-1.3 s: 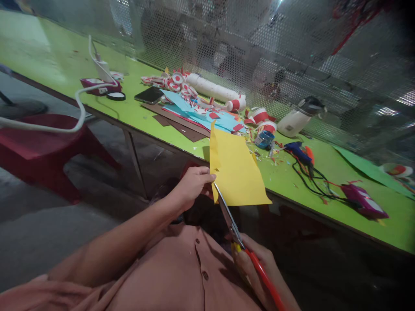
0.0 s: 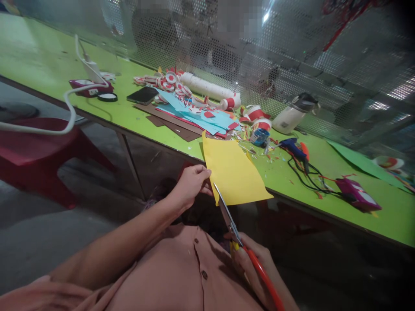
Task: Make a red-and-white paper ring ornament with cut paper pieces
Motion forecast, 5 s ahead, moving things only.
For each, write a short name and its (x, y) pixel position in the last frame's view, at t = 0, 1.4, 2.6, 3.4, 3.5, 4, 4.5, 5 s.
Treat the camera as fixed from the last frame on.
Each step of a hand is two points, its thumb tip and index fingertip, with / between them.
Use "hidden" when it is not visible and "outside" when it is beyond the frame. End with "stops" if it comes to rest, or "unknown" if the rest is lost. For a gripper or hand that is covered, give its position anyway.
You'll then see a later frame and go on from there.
scissors with red and yellow handles: (239, 244) (238, 240) (236, 235) stops
right hand: (235, 246)/(226, 242) (234, 242)/(223, 240) (231, 236)/(222, 233) (231, 235)/(220, 235) (231, 234)/(220, 235) (230, 238)/(221, 238) (230, 233)/(220, 237) (230, 234)/(221, 236)

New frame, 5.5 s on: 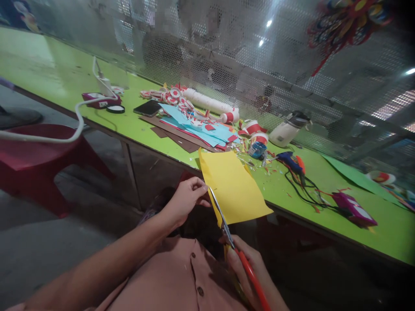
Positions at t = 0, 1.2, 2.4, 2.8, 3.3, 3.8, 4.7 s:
scissors with red and yellow handles: (233, 245) (229, 223) (231, 219) (231, 216) (231, 216) (231, 213) (235, 207)
yellow paper sheet: (233, 187) (230, 183) (231, 183) (230, 182) (230, 179) (228, 178) (230, 174)
left hand: (213, 187)/(209, 191) (210, 180)/(204, 183) (213, 180)/(206, 182) (213, 179)/(206, 181) (211, 178)/(205, 181) (210, 177)/(204, 181) (216, 180)/(211, 183)
right hand: (227, 248)/(220, 247) (226, 226)/(219, 228) (227, 221)/(220, 224) (228, 217)/(225, 226) (226, 219)/(222, 223) (226, 215)/(220, 217) (232, 210)/(239, 228)

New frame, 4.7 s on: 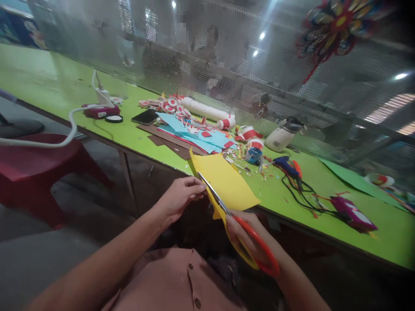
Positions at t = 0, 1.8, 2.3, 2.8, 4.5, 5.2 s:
scissors with red and yellow handles: (229, 215) (306, 195) (281, 179) (280, 183) stops
yellow paper sheet: (224, 181) hidden (243, 188) (235, 170) (349, 124) (197, 145)
stack of blue, red and brown sheets: (190, 137) (190, 137) (190, 137) (190, 137) (190, 131) (185, 127)
right hand: (226, 218)/(234, 236) (307, 193)/(309, 202) (268, 181)/(271, 177) (250, 190)/(239, 181) (302, 160)/(307, 150) (217, 157)/(210, 155)

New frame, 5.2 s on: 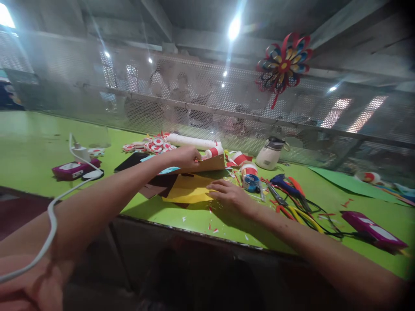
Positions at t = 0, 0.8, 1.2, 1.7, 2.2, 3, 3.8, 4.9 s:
narrow yellow paper cutout: hidden (218, 175) (232, 187) (238, 185) (238, 185) (237, 182) (238, 183) (243, 179)
left hand: (196, 166)/(195, 169) (231, 154)/(236, 159) (240, 163)/(246, 167) (238, 175)/(242, 174) (239, 172)/(239, 173) (238, 169)/(236, 170) (234, 184)/(238, 185) (247, 185)/(239, 187)
right hand: (215, 198)/(208, 196) (242, 170)/(236, 173) (232, 180)/(228, 183) (237, 181)/(236, 185) (240, 180)/(235, 183) (239, 182)/(232, 185) (241, 182)/(234, 173) (245, 175)/(244, 180)

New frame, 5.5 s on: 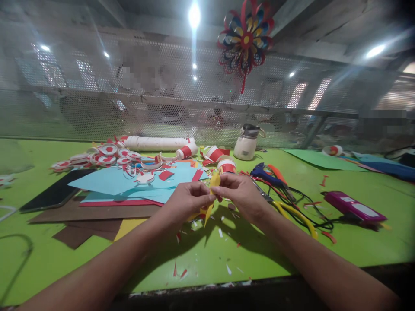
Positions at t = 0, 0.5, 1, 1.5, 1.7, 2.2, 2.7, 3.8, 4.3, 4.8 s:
narrow yellow paper cutout: (211, 196) (214, 197) (217, 191) (222, 190) (222, 189) (217, 189) (218, 187) (215, 203) (212, 203) (211, 208)
left hand: (219, 198)/(212, 201) (222, 204)/(214, 207) (224, 214)/(219, 219) (225, 230)/(223, 230) (219, 219)/(221, 219) (226, 203)/(219, 215) (226, 204)/(218, 214) (154, 163)/(148, 168) (214, 194)/(214, 192) (214, 196)/(211, 197)
right hand: (213, 189)/(213, 189) (214, 187)/(213, 186) (218, 181)/(216, 178) (224, 176)/(222, 172) (224, 175)/(223, 172) (217, 181)/(217, 180) (218, 179)/(218, 181) (214, 185)/(217, 193) (213, 186)/(214, 193) (209, 190)/(212, 193)

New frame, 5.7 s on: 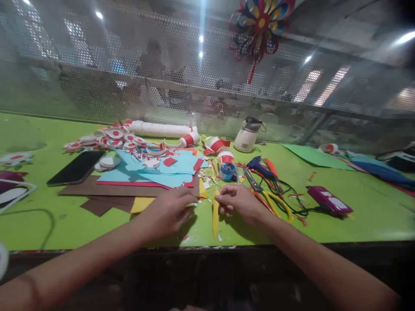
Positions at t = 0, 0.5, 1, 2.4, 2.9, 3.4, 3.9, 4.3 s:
narrow yellow paper cutout: (215, 213) (217, 214) (219, 207) stops
dark brush with blue tip: hidden hidden hidden hidden (242, 165) (255, 146) (234, 159) (237, 158)
left hand: (192, 207)/(197, 207) (212, 235)/(216, 227) unknown
right hand: (214, 196)/(220, 199) (214, 199)/(210, 190) (220, 192)/(216, 185) (243, 168)/(238, 169) (242, 176)/(235, 175) (253, 148)/(251, 146) (229, 158)/(229, 161) (233, 156)/(236, 163)

